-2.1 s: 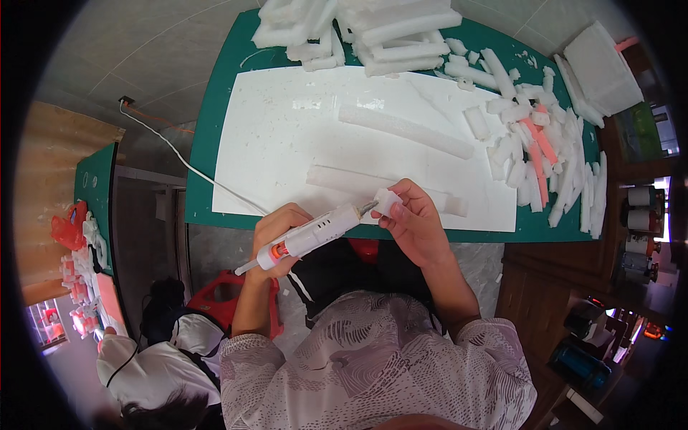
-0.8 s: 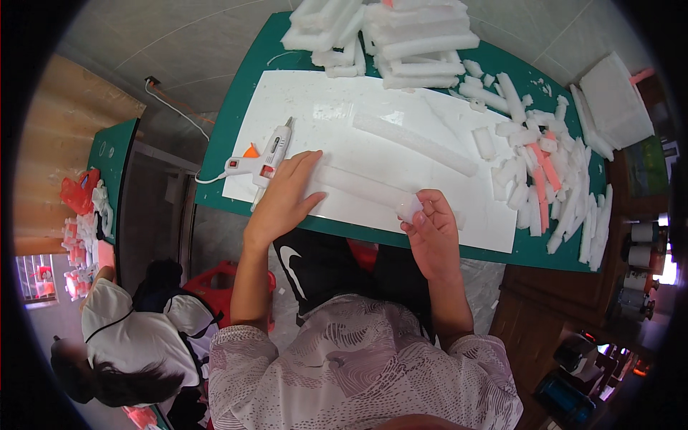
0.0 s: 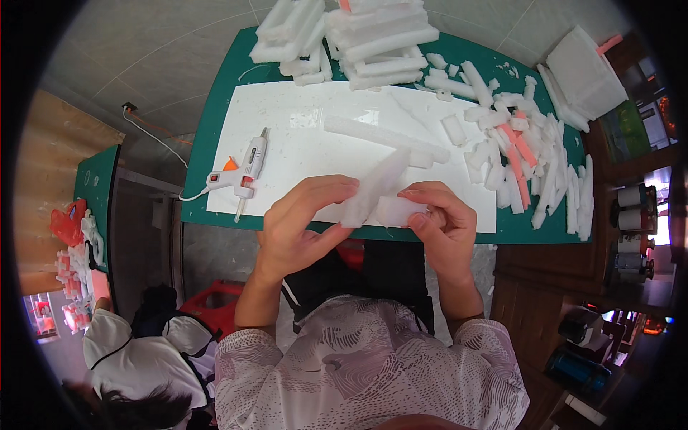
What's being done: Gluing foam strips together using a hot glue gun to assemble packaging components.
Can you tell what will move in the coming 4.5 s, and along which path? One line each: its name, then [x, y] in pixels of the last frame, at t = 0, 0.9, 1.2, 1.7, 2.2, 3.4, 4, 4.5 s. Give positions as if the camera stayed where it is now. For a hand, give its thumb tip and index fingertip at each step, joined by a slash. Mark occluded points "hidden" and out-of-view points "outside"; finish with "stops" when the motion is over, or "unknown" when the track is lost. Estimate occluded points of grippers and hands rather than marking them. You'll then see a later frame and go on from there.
long white foam strip with end block: [378, 184] [385, 184] [388, 180] [387, 174] [385, 168] [400, 176] [400, 169] [400, 168]
short white foam block: [399, 212] [402, 223] [396, 224] [385, 224] [378, 221] [366, 219] [367, 214] [355, 211]
left hand: [346, 218]/[346, 186] [357, 226]/[370, 195] [360, 227]/[378, 196] [354, 229]/[372, 195] [352, 228]/[366, 198] [373, 238]/[338, 199] [373, 232]/[339, 192] [361, 232]/[326, 181]
right hand: [406, 217]/[405, 190] [409, 231]/[411, 209] [410, 234]/[410, 213] [401, 234]/[400, 213] [387, 228]/[388, 212] [359, 226]/[366, 220] [362, 220]/[369, 213] [397, 207]/[402, 194]

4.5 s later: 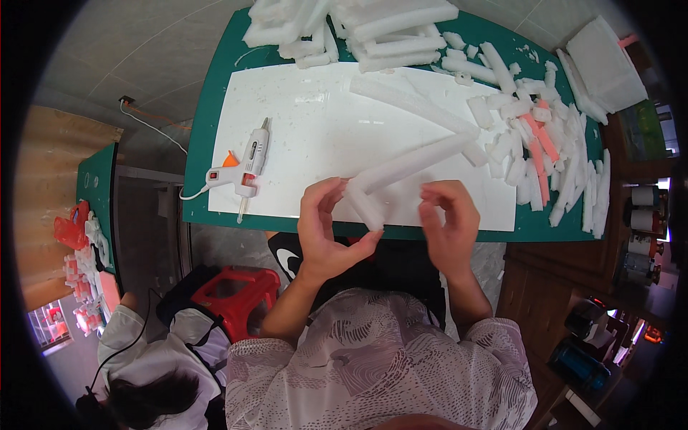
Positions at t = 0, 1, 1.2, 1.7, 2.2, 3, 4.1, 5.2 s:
long white foam strip with end block: [415, 162] [442, 184] [441, 182] [434, 179] [406, 171] [422, 178] [449, 166] [399, 179]
short white foam block: [367, 210] [355, 229] [355, 229] [345, 229] [322, 221] [328, 213] [358, 194] [315, 197]
left hand: [373, 231]/[334, 179] [358, 253]/[334, 191] [356, 250]/[339, 190] [347, 244]/[341, 195] [324, 230]/[318, 190] [327, 223]/[326, 192] [352, 197]/[354, 181] [311, 218]/[311, 180]
right hand: [411, 205]/[418, 191] [414, 203]/[410, 179] [412, 202]/[409, 183] [398, 204]/[396, 195] [382, 199]/[377, 189] [385, 202]/[379, 189] [411, 179]/[404, 175] [464, 188]/[469, 164]

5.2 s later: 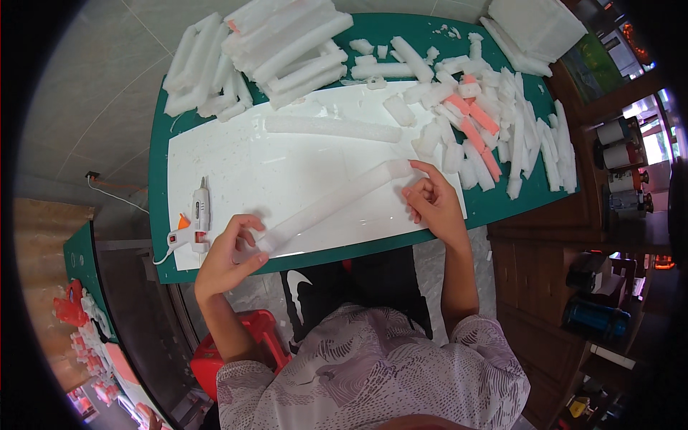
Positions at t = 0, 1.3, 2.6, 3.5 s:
white hot glue gun: [200, 218] [200, 218] [243, 290] [244, 288]
left hand: [263, 259]/[255, 224] [180, 242]/[176, 219] [247, 302]/[236, 281] [248, 301]/[237, 281]
right hand: [404, 192]/[405, 166] [332, 225]/[314, 195] [282, 245]/[274, 227] [283, 245]/[274, 227]

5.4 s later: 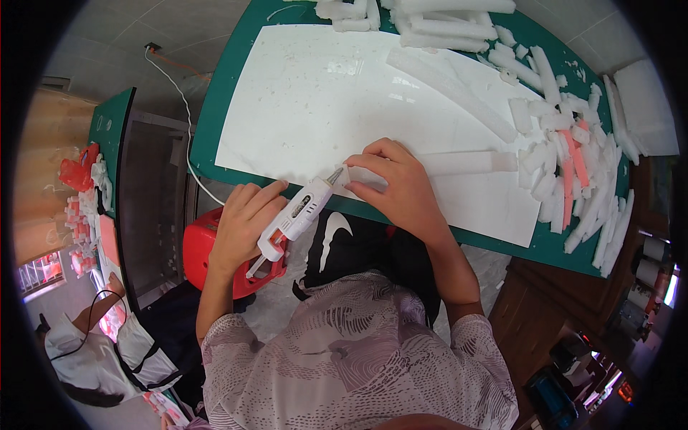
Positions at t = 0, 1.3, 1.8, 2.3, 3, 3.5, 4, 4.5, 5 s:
white hot glue gun: [297, 217] [298, 220] [300, 227] [301, 223] [299, 220] [302, 220] [295, 220] [300, 217] [260, 216]
left hand: [283, 226]/[280, 201] [281, 224]/[278, 202] [282, 229]/[279, 208] [283, 226]/[279, 205] [284, 227]/[278, 202] [286, 227]/[282, 203] [281, 226]/[276, 204] [286, 225]/[281, 202] [265, 216]/[258, 200]

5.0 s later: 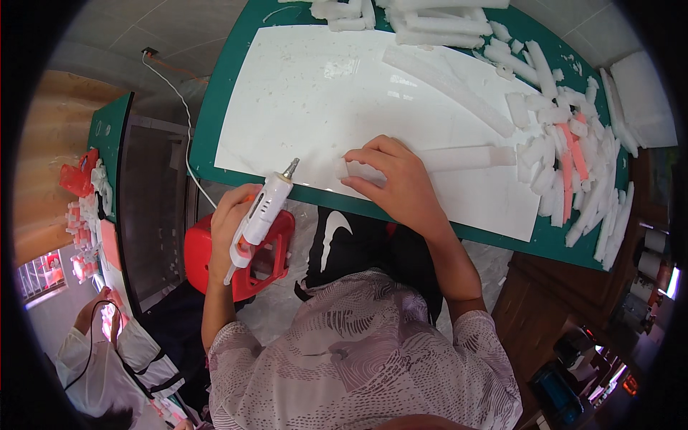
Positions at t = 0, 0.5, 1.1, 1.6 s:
white hot glue gun: [261, 216] [259, 212] [244, 208] [242, 202]
long white foam strip with end block: [432, 159] [435, 161] [426, 162] [439, 178]
short white foam block: [341, 169] [341, 166] [342, 168] [391, 255]
left hand: [266, 216]/[258, 200] [262, 213]/[258, 192] [248, 216]/[246, 195] [249, 208]/[245, 187]
right hand: [349, 180]/[351, 159] [350, 179]/[352, 159] [419, 175]/[417, 140] [428, 193]/[425, 170]

